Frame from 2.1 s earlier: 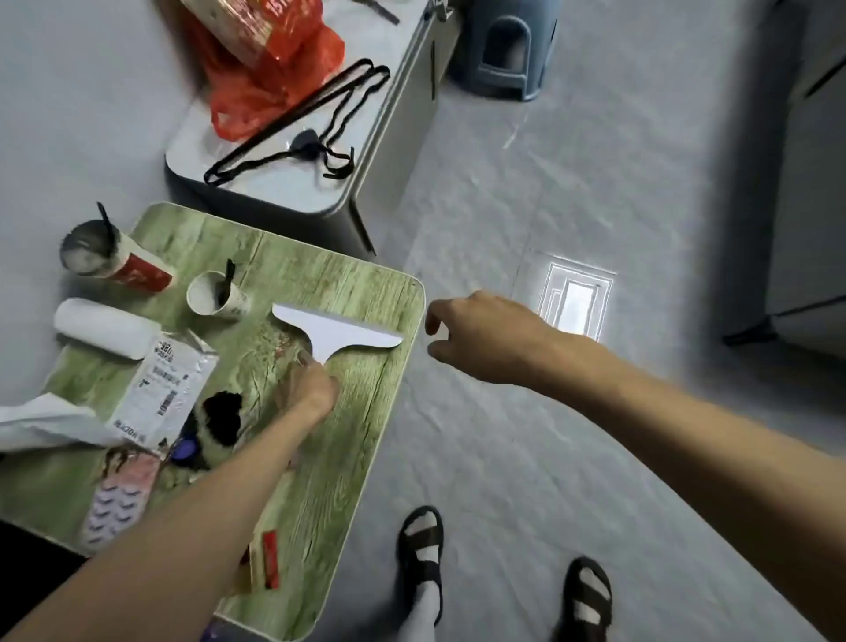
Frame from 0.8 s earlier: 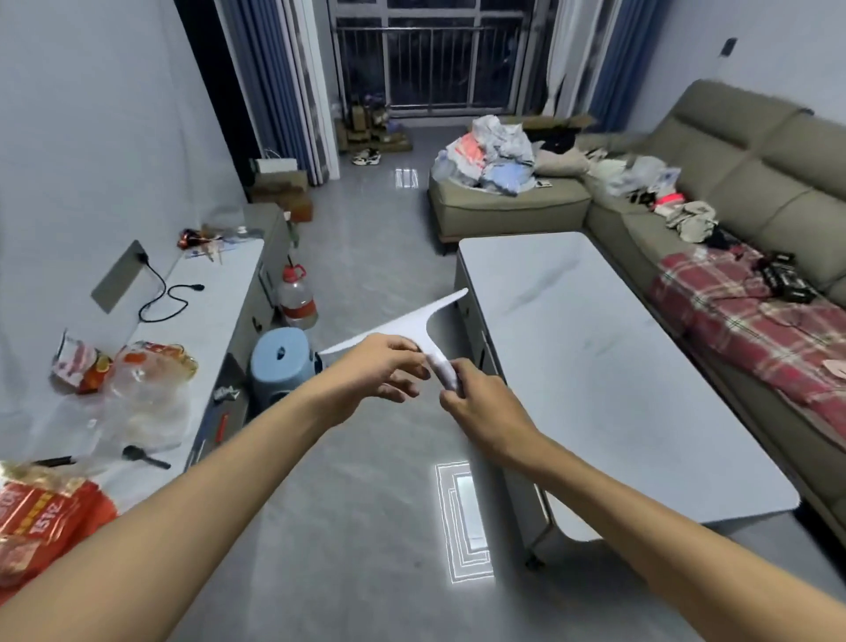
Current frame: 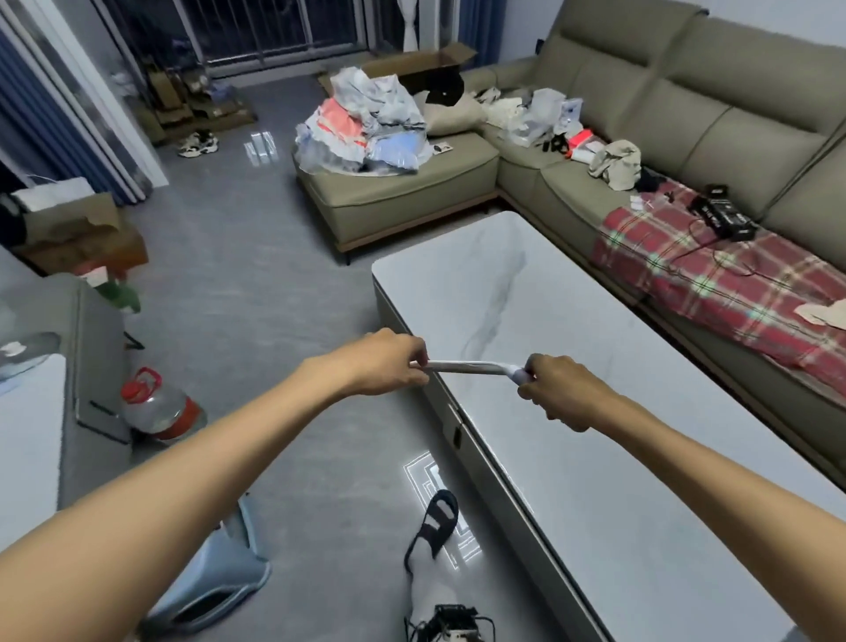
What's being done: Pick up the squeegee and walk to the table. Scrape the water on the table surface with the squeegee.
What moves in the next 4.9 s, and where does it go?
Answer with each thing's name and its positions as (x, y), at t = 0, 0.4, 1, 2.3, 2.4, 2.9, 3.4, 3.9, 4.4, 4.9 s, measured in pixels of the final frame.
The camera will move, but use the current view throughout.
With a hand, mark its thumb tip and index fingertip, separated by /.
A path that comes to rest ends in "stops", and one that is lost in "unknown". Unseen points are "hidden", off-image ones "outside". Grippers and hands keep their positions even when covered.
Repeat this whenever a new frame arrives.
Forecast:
white squeegee with grey handle: (514, 372) (500, 203) (506, 215) (520, 207) (515, 209) (526, 221) (518, 245) (508, 216) (514, 230) (462, 230)
left hand: (427, 385)/(424, 380) (432, 209)/(433, 214) (452, 217)/(455, 204) (459, 247)/(460, 236) (459, 248)/(459, 236) (459, 248)/(460, 236) (459, 248)/(459, 237) (457, 250)/(459, 237) (453, 237)/(456, 233) (427, 226)/(428, 230)
right hand: (522, 385)/(531, 397) (503, 214)/(508, 231) (502, 220)/(507, 225) (518, 212)/(519, 213) (514, 215)/(516, 215) (527, 226)/(530, 226) (517, 249)/(524, 246) (505, 225)/(511, 221) (517, 237)/(519, 237) (470, 240)/(468, 230)

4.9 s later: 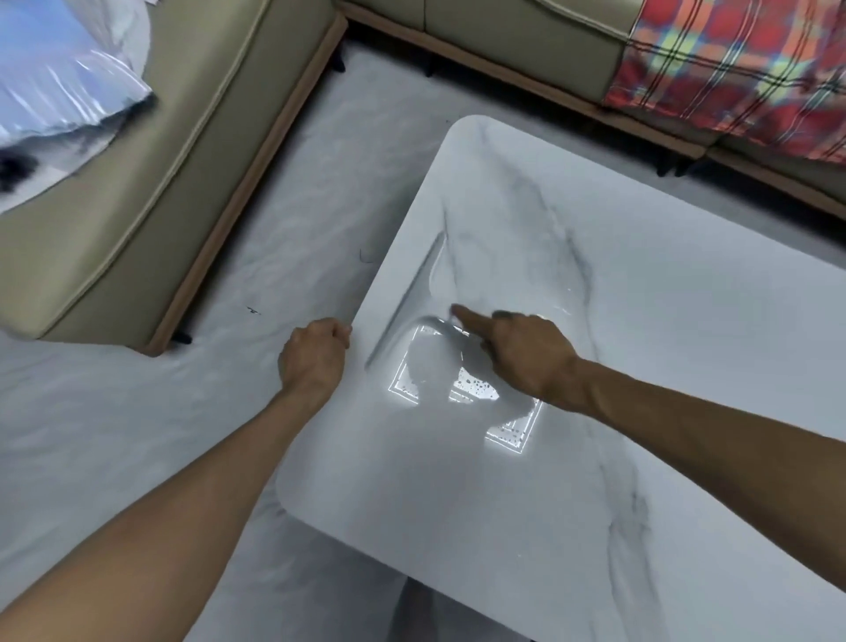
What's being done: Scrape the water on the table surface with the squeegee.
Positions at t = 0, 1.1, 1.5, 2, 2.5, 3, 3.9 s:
white squeegee with grey handle: (440, 311) (422, 408) (338, 485) (318, 490) (497, 388) (365, 489) (362, 527)
left hand: (333, 332)/(344, 351) (283, 386)/(293, 433) (241, 491)/(236, 459) (257, 473)/(247, 447) (340, 446)/(341, 427) (288, 450)/(296, 474) (282, 545)/(269, 507)
right hand: (487, 342)/(454, 302) (471, 402)/(435, 386) (377, 477)/(337, 471) (349, 471)/(324, 464) (531, 396)/(519, 385) (389, 486)/(404, 479) (380, 526)/(404, 526)

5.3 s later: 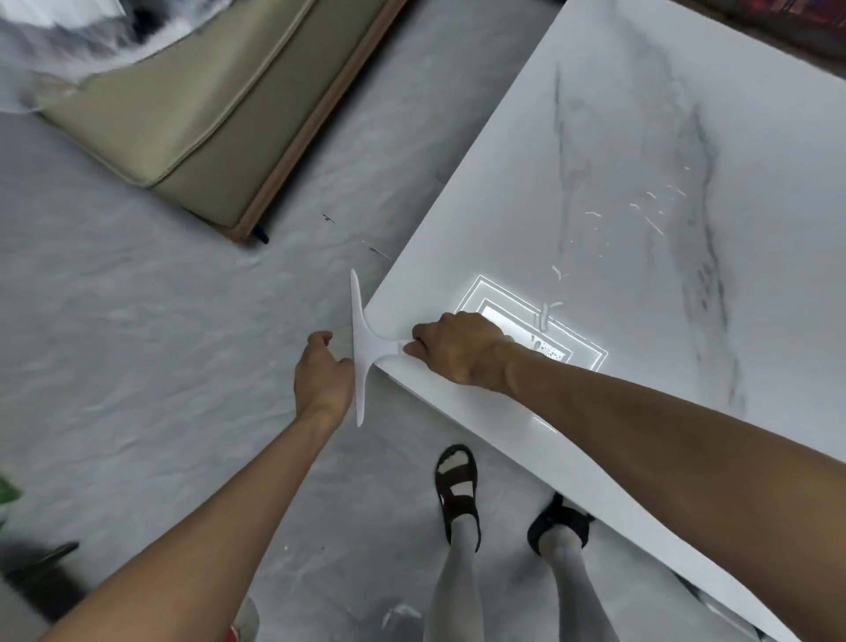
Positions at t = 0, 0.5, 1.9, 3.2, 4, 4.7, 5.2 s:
white squeegee with grey handle: (391, 347) (545, 367) (713, 449) (484, 370) (682, 303) (612, 220) (818, 196)
left hand: (338, 360)/(325, 332) (430, 372)/(424, 331) (519, 435)/(519, 400) (417, 350)/(399, 331) (470, 283)/(469, 289) (487, 250)/(489, 246) (584, 270)/(523, 207)
right hand: (408, 341)/(425, 344) (578, 370)/(564, 358) (755, 449)/(734, 434) (509, 365)/(514, 360) (737, 301)/(730, 315) (649, 216)/(651, 237) outside

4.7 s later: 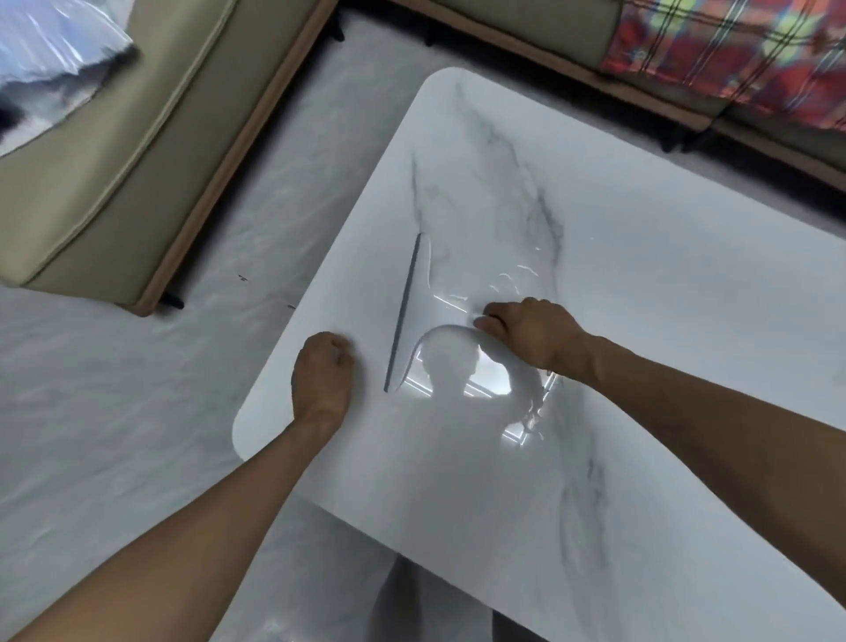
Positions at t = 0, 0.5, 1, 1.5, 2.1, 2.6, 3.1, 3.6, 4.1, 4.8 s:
white squeegee with grey handle: (456, 316) (624, 293) (470, 171) (678, 311) (662, 164) (791, 241) (765, 295) outside (801, 354) (712, 320)
left hand: (341, 354)/(347, 345) (448, 354)/(384, 298) (449, 351)/(387, 296) (450, 351)/(388, 292) (522, 327)/(489, 234) (528, 328)/(491, 237) (532, 336)/(521, 290) (526, 337)/(515, 292) (528, 352)/(526, 299) (487, 373)/(492, 373)
right hand: (484, 316)/(497, 327) (660, 298)/(666, 326) (499, 185)/(499, 193) (713, 326)/(702, 332) (675, 188)/(664, 173) (810, 255)/(793, 238) (779, 321)/(758, 323) outside/(829, 264) (806, 381)/(778, 383) (744, 354)/(727, 323)

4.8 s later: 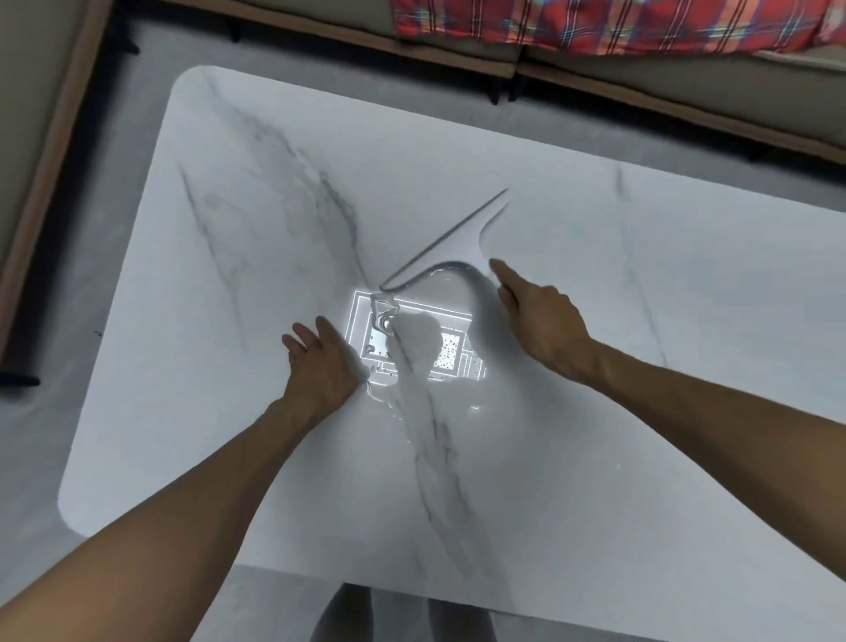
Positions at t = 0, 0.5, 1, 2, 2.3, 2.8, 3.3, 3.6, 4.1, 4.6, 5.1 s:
white squeegee with grey handle: (481, 262) (569, 353) (449, 177) (480, 176) (400, 205) (451, 422) (413, 451) (262, 569) (324, 517) (556, 447) (623, 459)
left hand: (306, 369)/(317, 366) (319, 371)/(307, 346) (337, 399)/(311, 353) (273, 394)/(278, 401) (296, 459)/(293, 438) (257, 415)/(274, 421) (271, 452)/(267, 462) (170, 489)/(185, 523) (226, 513)/(221, 467) (407, 515)/(388, 480) (428, 506)/(400, 463)
right hand: (510, 287)/(498, 261) (596, 376)/(584, 348) (463, 212)/(449, 189) (489, 187)/(477, 182) (423, 229)/(418, 207) (506, 433)/(473, 407) (454, 454)/(438, 430) (289, 556)/(283, 537) (353, 512)/(333, 497) (601, 462)/(581, 442) (668, 477)/(642, 452)

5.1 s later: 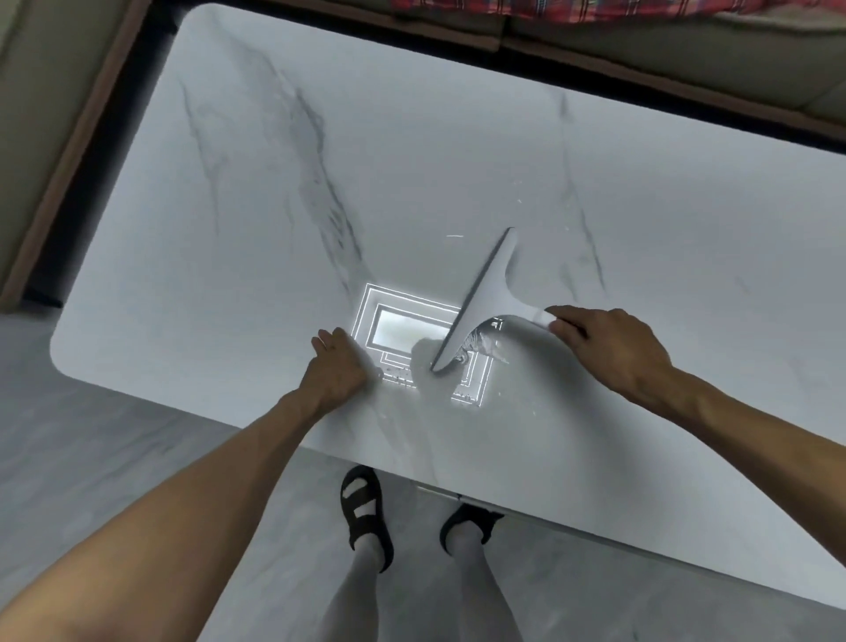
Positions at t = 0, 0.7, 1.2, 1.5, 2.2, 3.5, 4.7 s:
white squeegee with grey handle: (524, 310) (394, 416) (492, 397) (424, 453) (506, 470) (445, 414) (629, 404)
left hand: (356, 364)/(337, 331) (310, 422)/(319, 387) (355, 410)/(349, 380) (357, 409)/(342, 386) (409, 420)/(408, 401) (335, 417)/(337, 390) (430, 400)/(428, 380)
right hand: (557, 317)/(544, 309) (431, 411)/(415, 400) (529, 396)/(514, 382) (455, 446)/(442, 437) (539, 456)/(519, 441) (478, 408)/(466, 397) (658, 393)/(633, 387)

